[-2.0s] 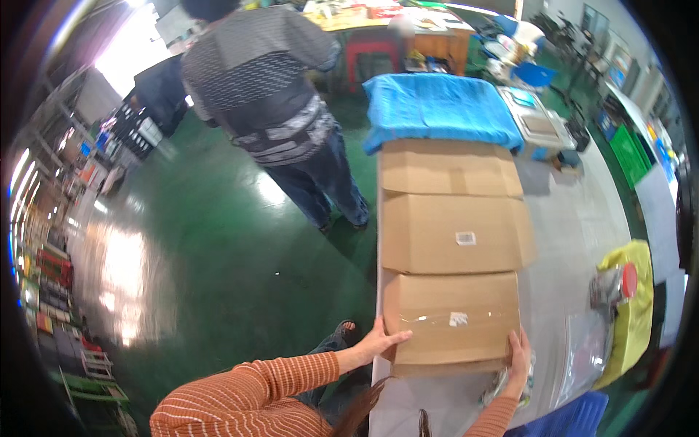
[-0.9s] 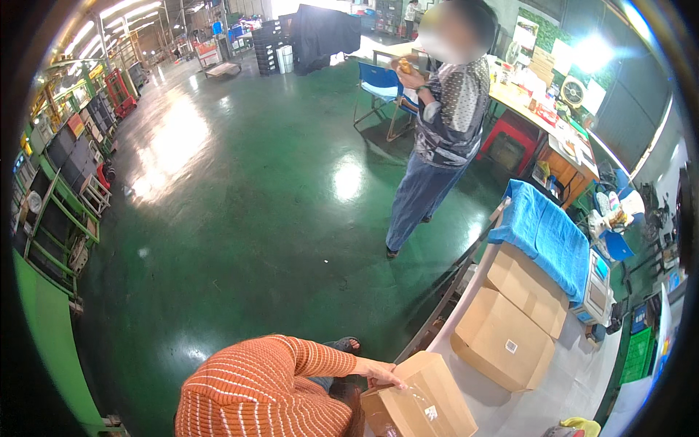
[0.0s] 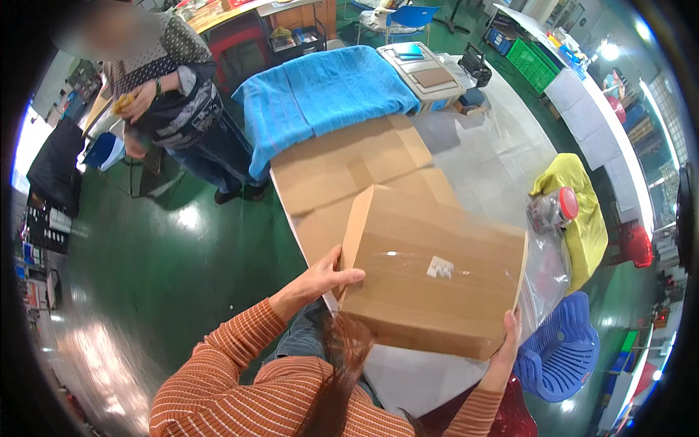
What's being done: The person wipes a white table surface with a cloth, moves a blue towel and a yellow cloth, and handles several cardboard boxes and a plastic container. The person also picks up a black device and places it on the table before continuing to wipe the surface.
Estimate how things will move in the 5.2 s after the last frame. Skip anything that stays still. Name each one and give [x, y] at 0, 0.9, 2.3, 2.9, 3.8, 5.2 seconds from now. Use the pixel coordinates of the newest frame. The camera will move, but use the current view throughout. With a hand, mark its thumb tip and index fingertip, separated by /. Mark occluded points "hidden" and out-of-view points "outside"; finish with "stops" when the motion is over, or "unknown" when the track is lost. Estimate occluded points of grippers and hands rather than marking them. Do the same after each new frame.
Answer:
taped cardboard box with torn label: [435, 270] [493, 155] [487, 146] [487, 146] [487, 146] hidden
cardboard box with barcode sticker: [333, 224] [333, 224] [391, 263] [497, 126] [493, 127] hidden
plain cardboard box: [349, 162] [349, 162] [349, 162] [349, 162] [356, 168] [492, 150]
left hand: [363, 274]/[358, 250] [464, 133]/[460, 144] [298, 266]/[301, 257] [449, 87]/[449, 95] [282, 197]/[279, 193] [400, 96]/[394, 85]
right hand: [509, 313]/[511, 296] [543, 184]/[538, 184] [459, 272]/[452, 269] [564, 159]/[561, 156] [423, 158]/[423, 161] [513, 308]/[520, 290]

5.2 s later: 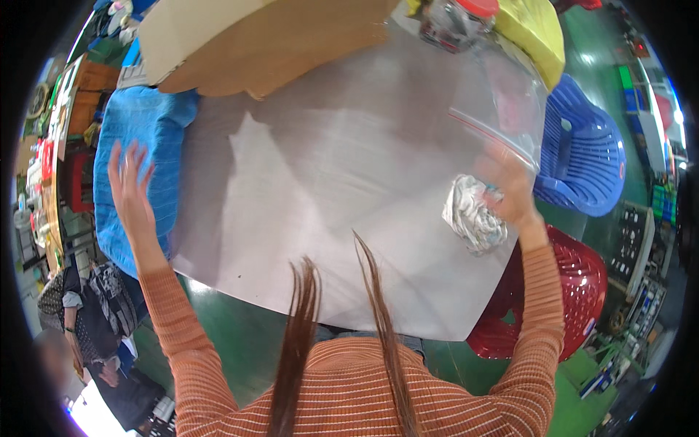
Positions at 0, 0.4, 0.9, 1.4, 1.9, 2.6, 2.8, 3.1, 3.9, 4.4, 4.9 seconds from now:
white patterned rag: [475, 213] [330, 235] [455, 174] [214, 185] [189, 256] [296, 273] [253, 293] [482, 345] [485, 189] [299, 127] [270, 259]
left hand: [128, 157]/[123, 142] [275, 209]/[270, 187] [163, 273]/[151, 265] [140, 264]/[128, 268] [138, 256]/[125, 263] [131, 235]/[119, 240] [126, 228]/[117, 234] [127, 234]/[118, 239] [133, 272]/[123, 270] [145, 272]/[131, 270] [124, 263]/[123, 261]
right hand: [484, 188]/[479, 162] [327, 251]/[311, 234] [436, 167]/[464, 149] [220, 192]/[211, 173] [195, 270]/[182, 256] [280, 300]/[281, 282] [255, 307]/[242, 297] [479, 351]/[488, 346] [481, 198]/[498, 188] [268, 150]/[274, 125] [252, 225]/[251, 220]

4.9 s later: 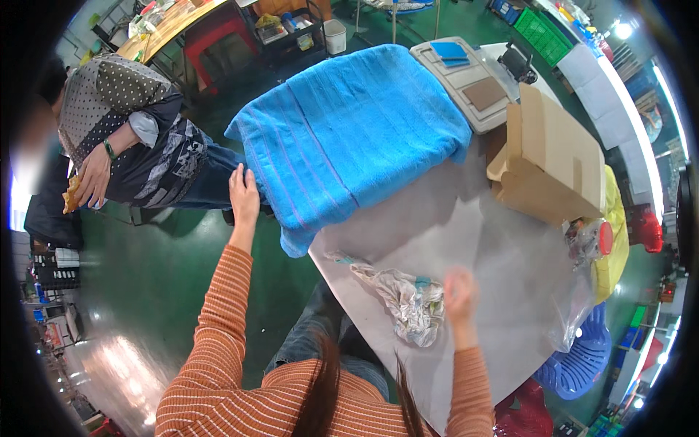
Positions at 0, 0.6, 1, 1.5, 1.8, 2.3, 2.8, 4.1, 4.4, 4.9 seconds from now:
bin covered with blue towel: [349, 137] [347, 141] [341, 140] [372, 205] [445, 312] [472, 365] [468, 360] [480, 377] stops
white patterned rag: [406, 300] [406, 300] [406, 300] [406, 300] [406, 300] [406, 300] [409, 291] [321, 115] [268, 159] [390, 139]
left hand: [249, 171]/[240, 165] [247, 133]/[242, 133] [235, 132]/[233, 131] [233, 136]/[235, 131] [382, 211]/[376, 198] [479, 323]/[475, 305] [422, 330]/[439, 317] [330, 130]/[337, 114] [283, 183]/[292, 165] [421, 176]/[432, 165]
right hand: [447, 280]/[448, 276] [462, 135]/[469, 144] [459, 139]/[466, 146] [485, 264]/[484, 271] [498, 392]/[494, 393] [489, 431]/[486, 430] [495, 433]/[494, 434] [422, 282]/[436, 272] [422, 284]/[436, 272] [440, 167]/[441, 156]

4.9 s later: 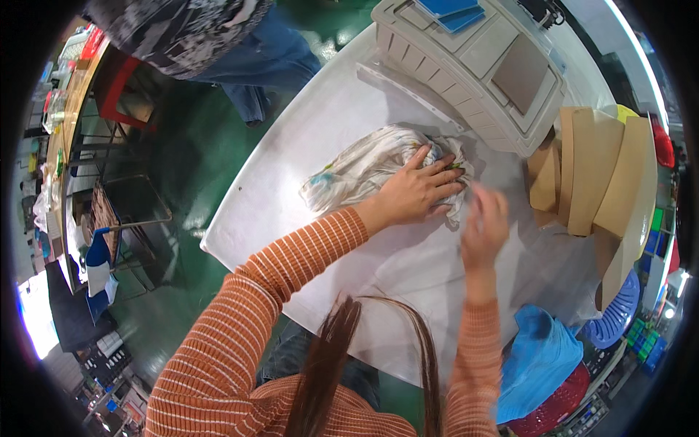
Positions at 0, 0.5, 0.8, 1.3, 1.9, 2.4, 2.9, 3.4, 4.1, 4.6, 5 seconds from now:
bin covered with blue towel: [537, 361] [537, 361] [537, 361] [537, 361] [537, 361] [537, 361] [537, 361] [537, 361] [514, 375] [521, 381] [499, 388]
white patterned rag: [388, 169] [379, 108] [340, 89] [288, 266] [399, 154] [410, 292] [242, 237] [393, 347] [449, 358] stops
left hand: [445, 207]/[457, 186] [423, 146]/[432, 118] [383, 113]/[394, 90] [290, 296]/[319, 287] [406, 175]/[416, 154] [451, 311]/[466, 295] [275, 236]/[270, 217] [401, 359]/[423, 352] [493, 374]/[485, 365] [504, 378]/[495, 371] [446, 401]/[436, 386]
right hand: [475, 204]/[475, 186] [436, 88]/[438, 86] [428, 100]/[431, 92] [458, 324]/[468, 313] [447, 334]/[457, 322] [475, 361]/[493, 355] [443, 370]/[457, 362] [470, 429]/[483, 427] [550, 381]/[550, 378] [557, 387]/[556, 382] [570, 383]/[569, 376]

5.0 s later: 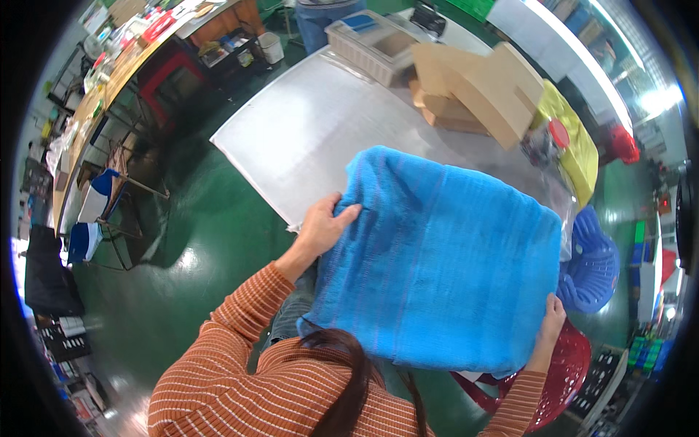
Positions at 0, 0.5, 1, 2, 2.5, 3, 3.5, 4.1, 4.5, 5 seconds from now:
plain cardboard box: [500, 93] [500, 93] [500, 93] [500, 93] [500, 93] [500, 93] [497, 98] [493, 326] [477, 382] [496, 389]
bin covered with blue towel: [439, 262] [277, 136] [284, 113] [292, 119] [291, 117] [306, 113] stops
white patterned rag: [379, 242] [379, 242] [379, 242] [379, 242] [379, 242] [379, 242] [380, 246] [393, 189] [472, 226] [500, 281]
left hand: [357, 206]/[350, 206] [191, 135]/[189, 146] [218, 145]/[219, 149] [233, 150]/[229, 159] [232, 152]/[231, 158] [185, 143]/[187, 144] [395, 279]/[415, 263] [412, 213]/[421, 192] [494, 251]/[504, 235] [508, 311]/[523, 301]
right hand: [549, 295]/[546, 293] [392, 104]/[398, 110] [365, 67]/[372, 57] [402, 123]/[408, 125] [397, 123]/[405, 125] [498, 198]/[490, 201] [518, 121]/[508, 123] [484, 376]/[482, 367] [448, 427]/[449, 418] [467, 431]/[464, 423]

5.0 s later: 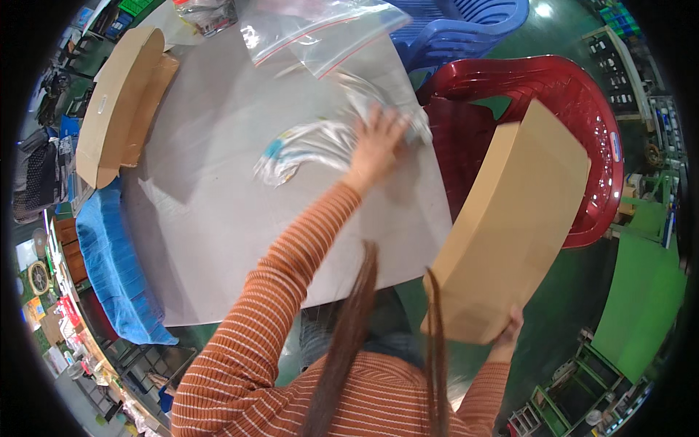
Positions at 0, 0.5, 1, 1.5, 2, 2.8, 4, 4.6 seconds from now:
cardboard box with barcode sticker: [112, 104] [112, 104] [112, 104] [111, 111] [128, 187] [164, 268] stops
plain cardboard box: [508, 224] [389, 182] [359, 160] [359, 160] [359, 160] [359, 160] [237, 225] [275, 237]
white patterned rag: [349, 137] [268, 257] [253, 267] [239, 275] [237, 287] [268, 373] [291, 374] [280, 366]
left hand: [404, 146]/[406, 116] [274, 283]/[270, 260] [263, 291]/[247, 268] [249, 307]/[235, 285] [249, 321]/[235, 298] [265, 390]/[257, 377] [288, 388]/[282, 377] [275, 376]/[276, 371]
right hand: [515, 308]/[511, 292] [443, 245]/[441, 213] [244, 141]/[243, 119] [114, 109]/[137, 103] [151, 180]/[165, 156] [193, 264]/[199, 227] [238, 238]/[253, 212] [135, 111]/[163, 110]

